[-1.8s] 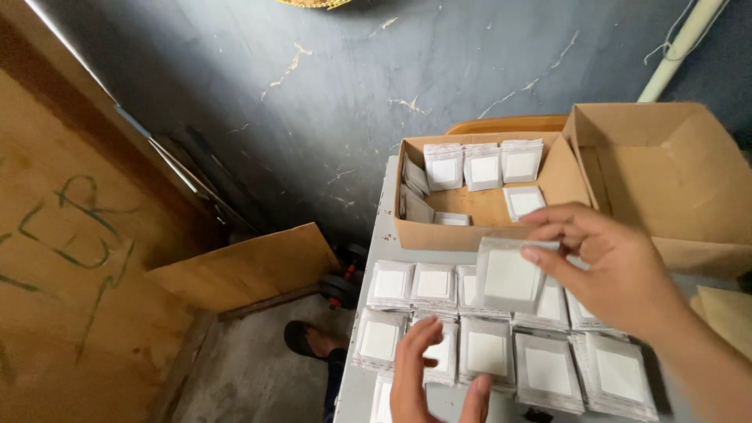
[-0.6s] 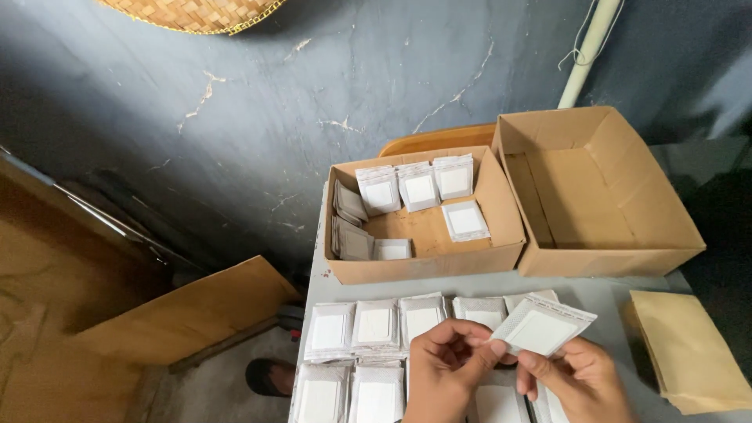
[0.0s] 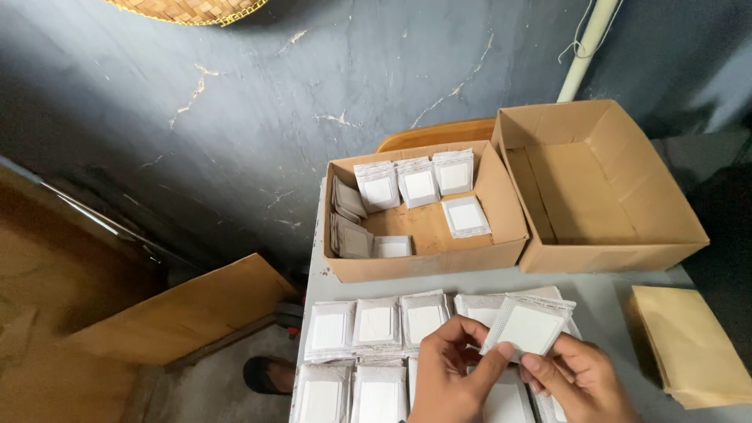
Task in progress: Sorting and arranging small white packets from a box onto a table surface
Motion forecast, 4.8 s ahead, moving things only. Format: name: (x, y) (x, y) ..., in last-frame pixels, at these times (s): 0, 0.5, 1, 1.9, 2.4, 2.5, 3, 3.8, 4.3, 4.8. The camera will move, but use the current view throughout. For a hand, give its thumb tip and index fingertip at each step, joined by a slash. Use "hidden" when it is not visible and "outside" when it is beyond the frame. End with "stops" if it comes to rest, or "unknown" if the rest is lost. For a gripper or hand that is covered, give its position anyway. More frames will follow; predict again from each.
stack of white packets: (529, 328) (523, 346) (517, 353) (498, 368) (497, 373) (501, 371) (489, 380) (504, 356) (521, 343) (531, 345)
left hand: (510, 344)/(492, 347) (513, 351)/(500, 369) (515, 351)/(502, 374) (502, 344)/(503, 360) (509, 361)/(500, 333) (521, 369)/(508, 338) (515, 374)/(498, 333) (496, 348)/(488, 346) (505, 357)/(494, 351) (495, 352)/(483, 340)
right hand: (529, 360)/(513, 347) (531, 368)/(505, 366) (522, 380)/(508, 382) (503, 397)/outside (502, 400)/(532, 418) (503, 396)/(536, 414) (500, 410)/(531, 422) (512, 385)/(524, 411) (522, 375)/(525, 399) (524, 376)/(530, 405)

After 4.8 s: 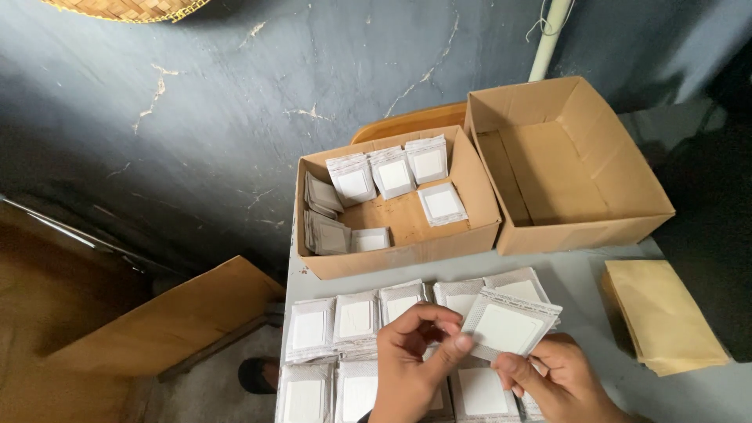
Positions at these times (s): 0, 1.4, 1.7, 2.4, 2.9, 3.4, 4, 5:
stack of white packets: (508, 327) (494, 318) (497, 318) (496, 319) (498, 317) (497, 328) (505, 341) (489, 349)
left hand: (470, 337)/(460, 325) (475, 338)/(459, 323) (479, 339)/(463, 326) (461, 328)/(456, 326) (463, 329)/(455, 318) (475, 335)/(467, 326) (489, 342)/(485, 341) (459, 321)/(465, 309)
right hand: (502, 357)/(510, 385) (513, 347)/(499, 326) (516, 344)/(500, 329) (521, 334)/(517, 350) (525, 337)/(513, 341) (511, 342)/(501, 322) (522, 334)/(521, 341) (521, 340)/(499, 334)

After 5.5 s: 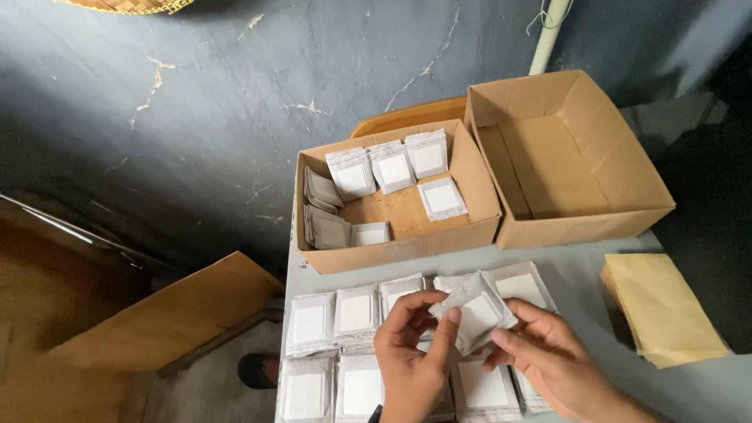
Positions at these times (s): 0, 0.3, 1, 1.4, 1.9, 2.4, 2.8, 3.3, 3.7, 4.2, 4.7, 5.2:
stack of white packets: (474, 314) (463, 320) (467, 326) (464, 331) (464, 335) (461, 338) (483, 315) (492, 304) (494, 303) (491, 307) (494, 305) (499, 330)
left hand: (451, 312)/(444, 302) (443, 308)/(438, 299) (448, 308)/(442, 304) (448, 312)/(442, 301) (449, 314)/(448, 315) (445, 310)/(434, 299) (443, 306)/(445, 310) (443, 311)/(445, 312) (431, 308)/(440, 313) (446, 313)/(448, 311) (470, 326)/(462, 328) (502, 347)/(495, 342)
right hand: (496, 333)/(473, 312) (482, 344)/(465, 326) (483, 352)/(474, 349) (483, 355)/(474, 353) (482, 358)/(472, 353) (483, 362)/(473, 357) (501, 340)/(494, 339) (513, 330)/(512, 341) (516, 328)/(507, 321) (514, 328)/(509, 332) (528, 317)/(520, 309) (535, 319)/(529, 315)

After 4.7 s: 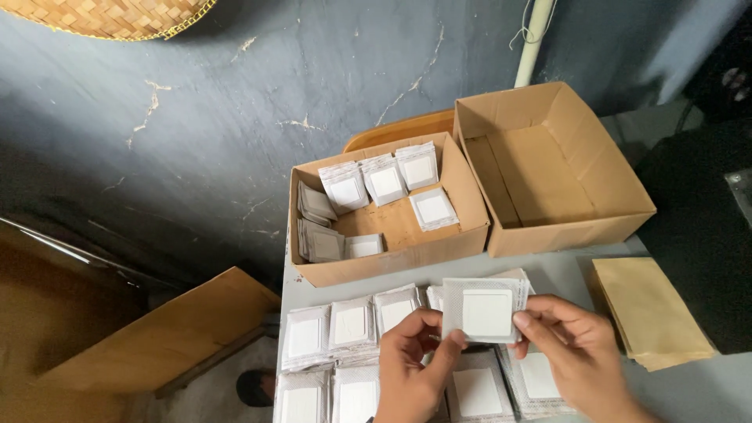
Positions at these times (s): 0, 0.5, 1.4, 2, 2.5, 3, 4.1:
stack of white packets: (484, 311) (490, 335) (506, 343) (409, 408) outside outside outside
left hand: (462, 333)/(454, 335) (493, 351)/(487, 348) (498, 351)/(490, 341) (413, 422)/(386, 388) outside outside outside
right hand: (519, 322)/(511, 315) (526, 324)/(520, 320) (542, 324)/(542, 325) (533, 334)/(523, 315) (502, 336)/(496, 330) (494, 347)/(493, 349) (485, 350)/(482, 351)

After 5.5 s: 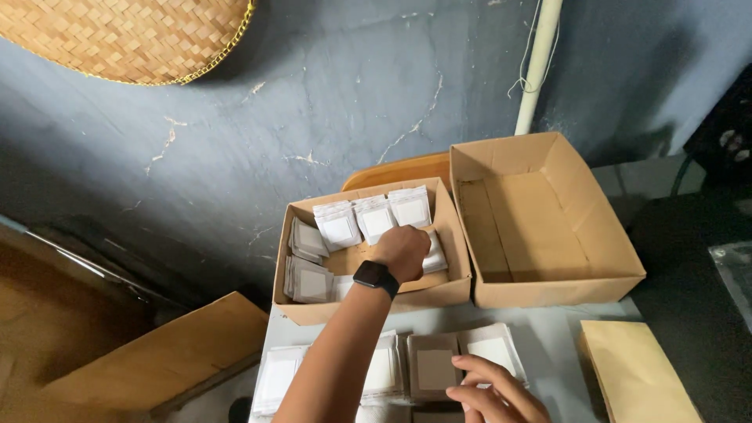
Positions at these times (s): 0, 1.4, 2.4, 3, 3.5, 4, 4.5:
stack of white packets: (432, 251) (416, 239) (450, 371) (443, 413) outside outside outside
left hand: (415, 268)/(418, 257) (393, 226)/(388, 229) (428, 406)/(425, 389) outside outside outside outside
right hand: (483, 396)/(452, 398) (473, 385)/(459, 381) (460, 402)/(445, 387) outside outside outside outside

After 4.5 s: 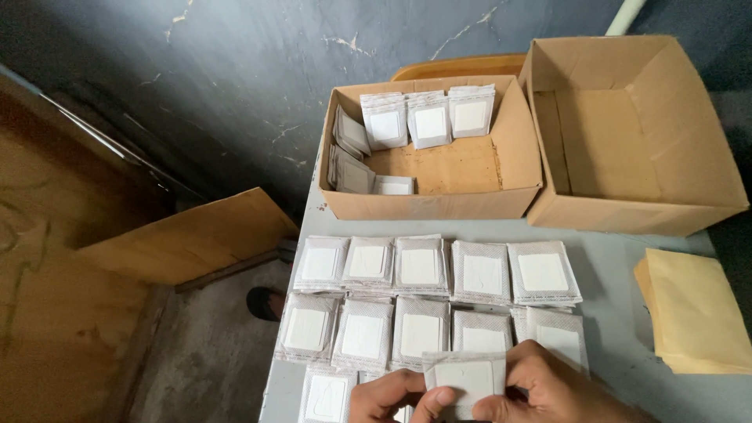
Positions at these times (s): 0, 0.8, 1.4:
stack of white packets: (465, 382) (477, 397) (471, 401)
left hand: (454, 393)/(450, 390) (443, 375)/(444, 379) (447, 385)/(444, 389)
right hand: (470, 405)/(482, 407) (481, 398)/(511, 405) (476, 404)/(525, 409)

